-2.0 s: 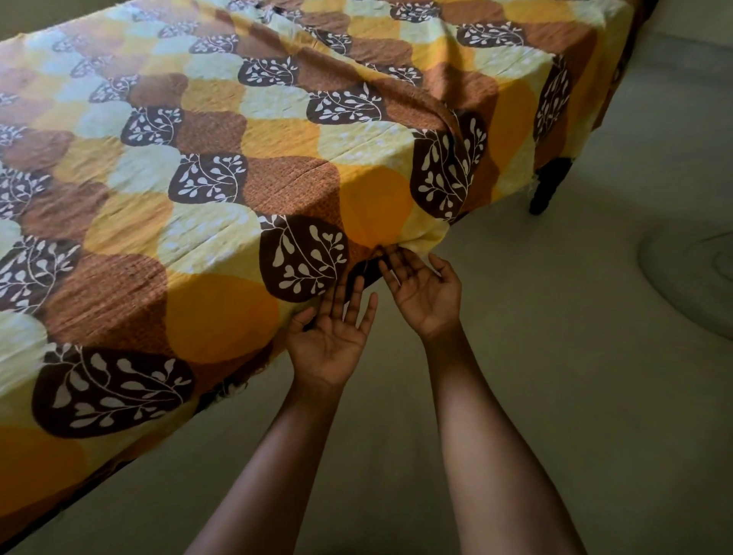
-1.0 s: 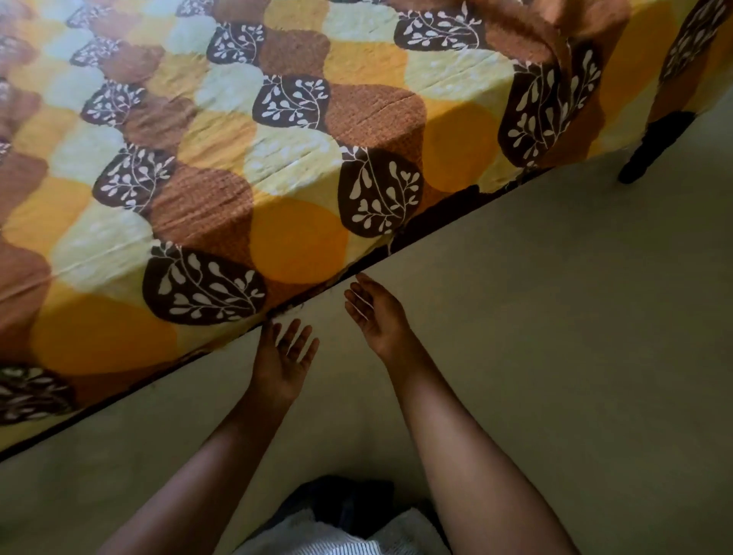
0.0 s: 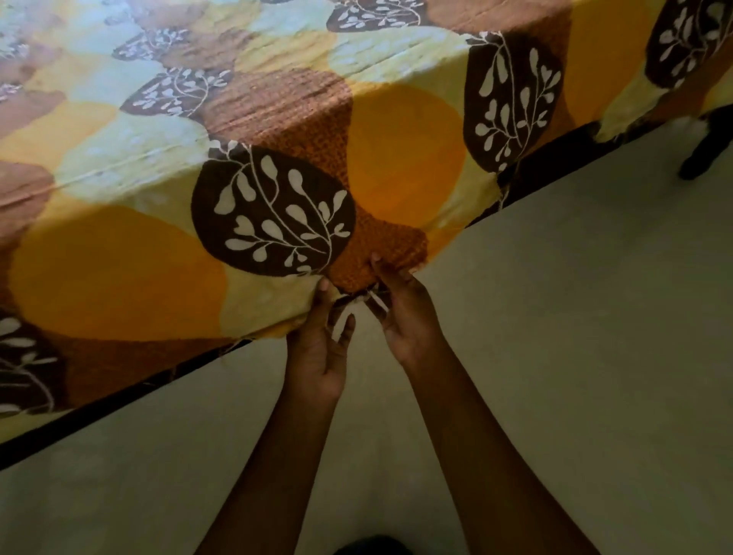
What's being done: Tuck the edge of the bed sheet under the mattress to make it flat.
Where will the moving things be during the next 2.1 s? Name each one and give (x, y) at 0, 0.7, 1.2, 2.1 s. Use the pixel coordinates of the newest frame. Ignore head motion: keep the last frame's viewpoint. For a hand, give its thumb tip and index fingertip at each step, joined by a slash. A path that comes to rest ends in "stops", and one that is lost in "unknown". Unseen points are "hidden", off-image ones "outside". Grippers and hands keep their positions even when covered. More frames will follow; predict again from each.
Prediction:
orange and brown patterned bed sheet: (275, 155) (232, 111) (217, 106) (166, 143)
left hand: (330, 276)/(318, 279) (258, 307)/(310, 266) (237, 330)/(300, 258) (90, 390)/(181, 324)
right hand: (371, 259)/(372, 255) (400, 255)/(385, 250) (416, 245)/(381, 217) (305, 283)/(274, 270)

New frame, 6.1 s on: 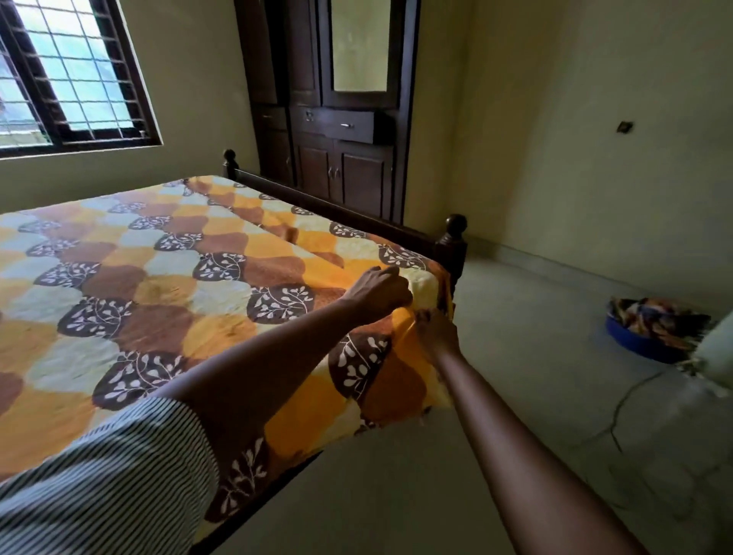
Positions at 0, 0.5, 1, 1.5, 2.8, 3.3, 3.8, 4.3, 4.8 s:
orange and brown patterned bed sheet: (200, 292) (269, 277) (267, 312) (218, 343) (224, 346) (228, 348) (232, 345) (234, 342) (236, 349)
right hand: (424, 309)/(423, 314) (415, 340)/(417, 351) (416, 364)/(420, 367) (369, 447)/(361, 446) (362, 415)/(351, 409) (361, 398)/(348, 403) (361, 412)/(356, 411) (382, 378)/(349, 383) (329, 448)/(322, 444)

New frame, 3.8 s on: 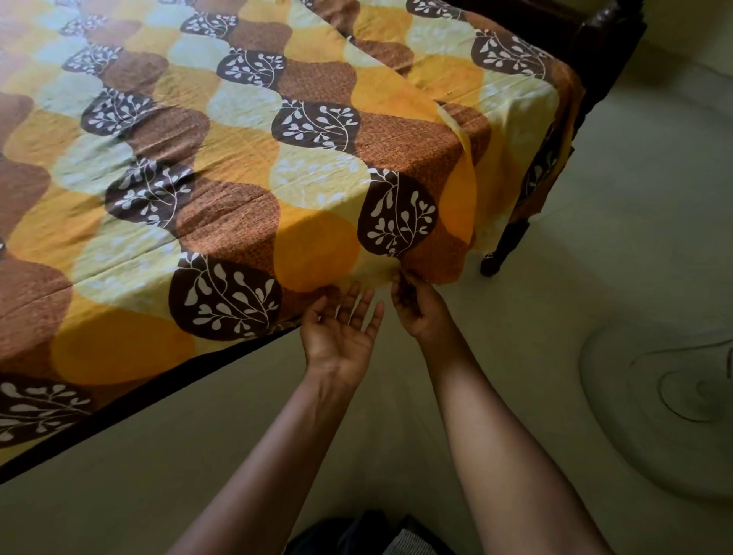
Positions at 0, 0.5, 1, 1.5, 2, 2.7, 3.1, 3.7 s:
orange and brown patterned bed sheet: (246, 166) (245, 162) (250, 173) (232, 184) (210, 185) (197, 180) (202, 185) (187, 186)
left hand: (329, 291)/(349, 278) (310, 290)/(341, 265) (318, 322)/(328, 312) (279, 324)/(284, 317) (280, 325)/(280, 328) (237, 335)/(276, 302) (234, 336)/(262, 318) (201, 335)/(234, 312)
right hand: (400, 270)/(394, 268) (430, 237)/(388, 235) (356, 300)/(352, 293) (320, 307)/(315, 299) (326, 288)/(326, 293) (358, 283)/(331, 271) (342, 286)/(323, 279) (296, 280)/(273, 278)

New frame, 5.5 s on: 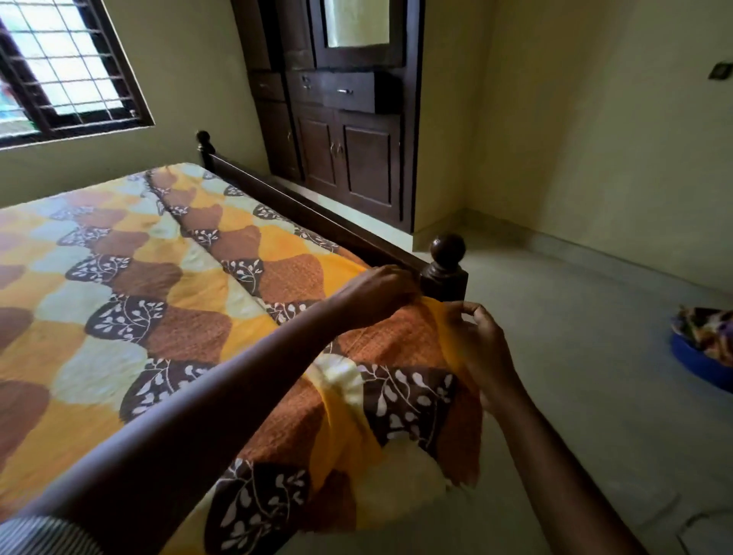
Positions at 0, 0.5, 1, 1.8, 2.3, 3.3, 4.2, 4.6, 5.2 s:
orange and brown patterned bed sheet: hidden hidden (250, 298) (271, 346) (286, 352) (266, 363) (262, 358) (257, 349) (257, 343)

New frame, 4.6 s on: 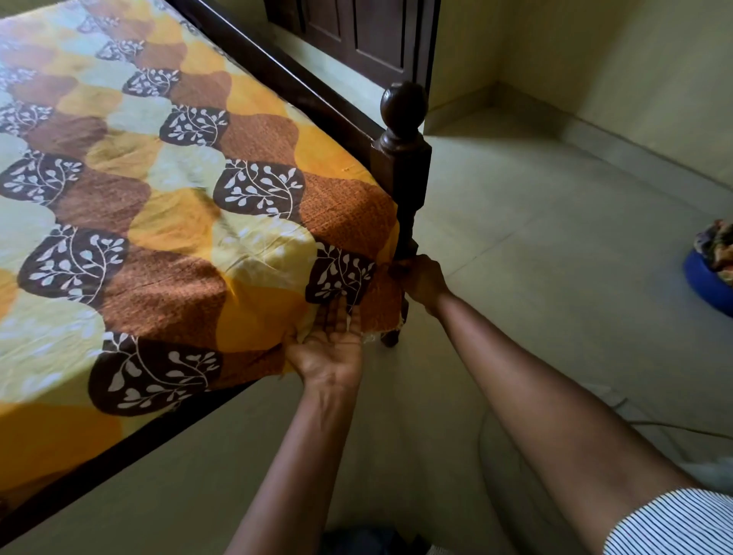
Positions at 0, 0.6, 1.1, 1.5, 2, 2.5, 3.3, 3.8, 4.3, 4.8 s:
orange and brown patterned bed sheet: (166, 223) (167, 218) (165, 223) (163, 227) (160, 228) (123, 243) (137, 252) (125, 241) (110, 247) (111, 249)
left hand: (295, 317)/(332, 294) (289, 326)/(323, 297) (295, 329)/(326, 305) (299, 323)/(326, 304) (303, 326)/(326, 307) (258, 370)/(255, 365) (213, 373)/(251, 354) (198, 387)/(251, 349) (171, 413)/(213, 381) (194, 385)/(200, 368)
right hand: (390, 262)/(395, 276) (388, 260)/(390, 262) (398, 251)/(382, 251) (383, 274)/(386, 270) (398, 252)/(369, 249) (315, 345)/(311, 342) (286, 339)/(295, 352) (320, 316)/(296, 318) (300, 332)/(286, 326) (291, 342)/(276, 333)

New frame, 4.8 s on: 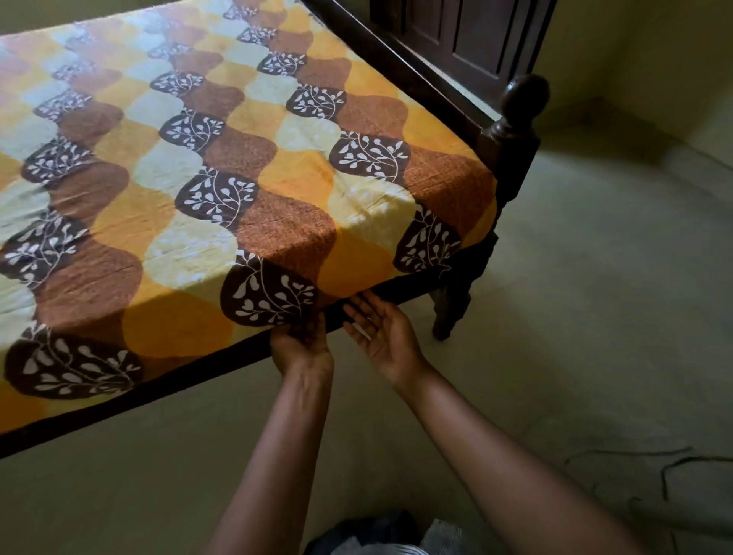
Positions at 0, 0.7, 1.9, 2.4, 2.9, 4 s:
orange and brown patterned bed sheet: (223, 200) (251, 197) (190, 172) stops
left hand: (288, 315)/(295, 302) (372, 289)/(397, 277) unknown
right hand: (373, 297)/(359, 289) (464, 261)/(446, 256) unknown

